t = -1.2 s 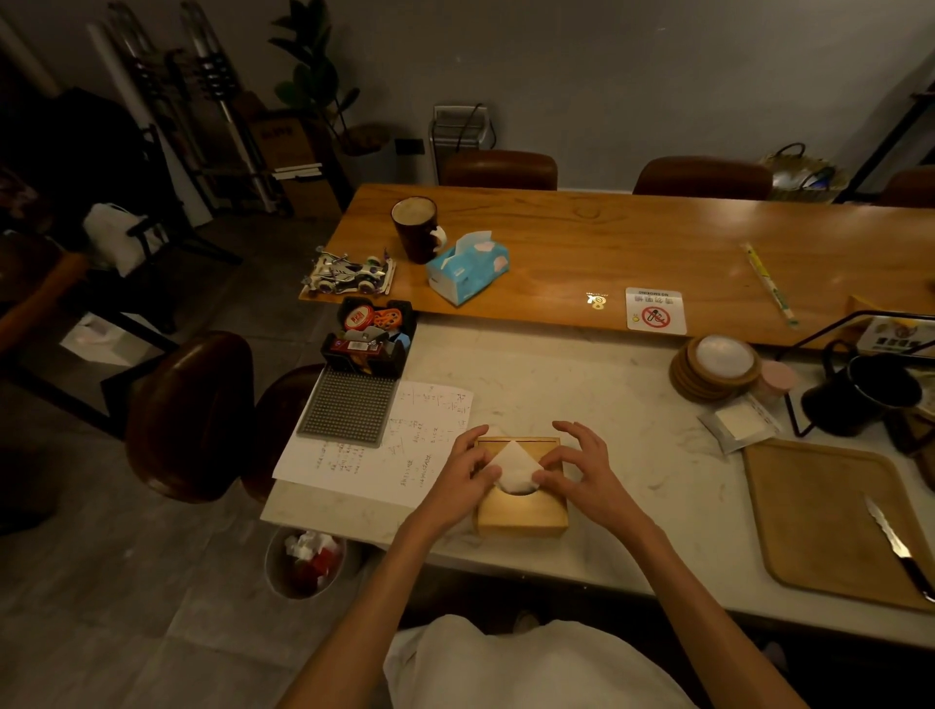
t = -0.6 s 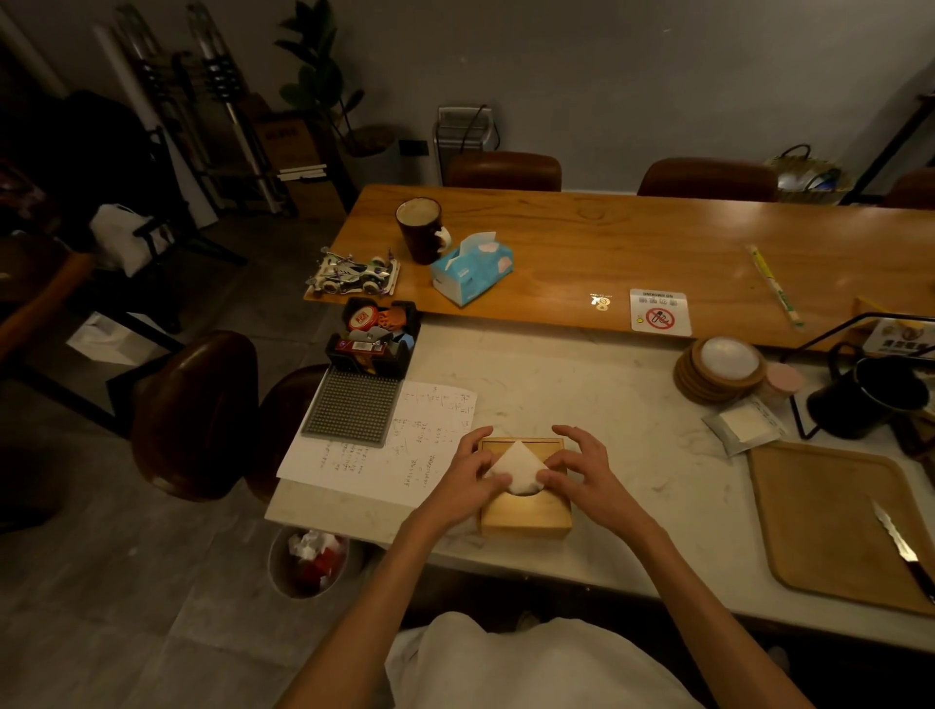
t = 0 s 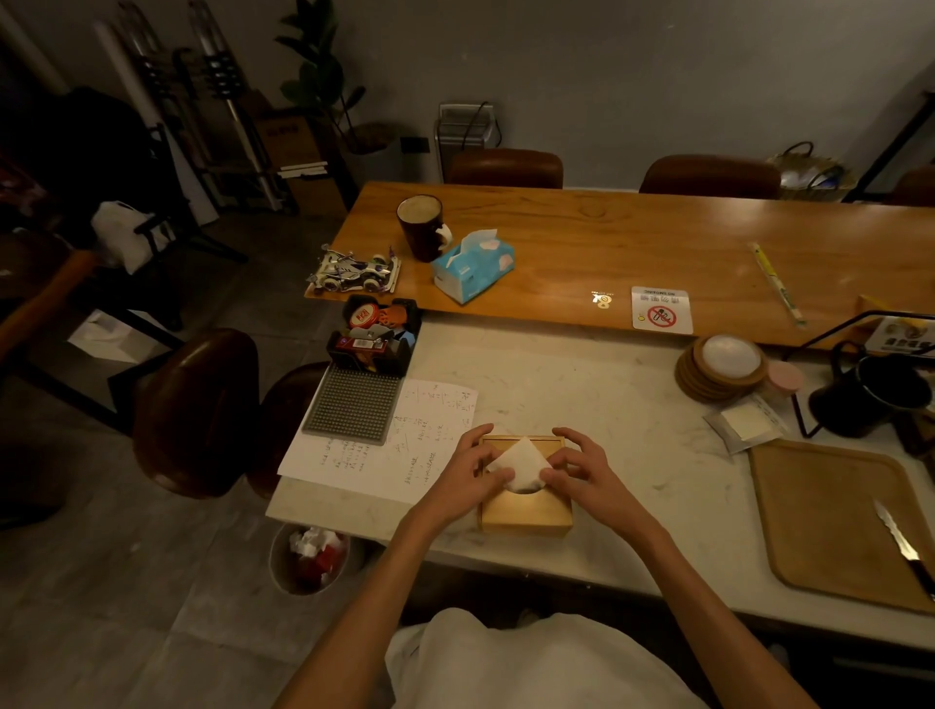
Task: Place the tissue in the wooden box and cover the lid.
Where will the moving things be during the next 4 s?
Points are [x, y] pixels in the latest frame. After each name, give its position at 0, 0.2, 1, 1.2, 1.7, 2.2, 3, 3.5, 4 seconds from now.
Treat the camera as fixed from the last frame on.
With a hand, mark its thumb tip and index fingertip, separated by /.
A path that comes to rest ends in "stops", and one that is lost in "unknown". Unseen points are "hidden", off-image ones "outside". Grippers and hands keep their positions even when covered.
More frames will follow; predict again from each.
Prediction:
square wooden tissue box with lid and white tissue: [526, 484] [526, 484] [526, 484] [524, 483] [536, 437] [513, 347] [512, 342] stops
left hand: [512, 470]/[508, 469] [510, 469]/[507, 467] [486, 441]/[481, 424] [484, 451]/[484, 441] [489, 401]/[497, 397] [474, 313]/[494, 326] [478, 309]/[493, 325] [475, 315]/[485, 322] [486, 336]/[481, 322]
right hand: [540, 474]/[540, 474] [542, 473]/[541, 474] [570, 443]/[560, 427] [581, 453]/[553, 449] [593, 419]/[559, 421] [565, 320]/[530, 325] [558, 316]/[529, 324] [558, 316]/[529, 319] [538, 337]/[550, 328]

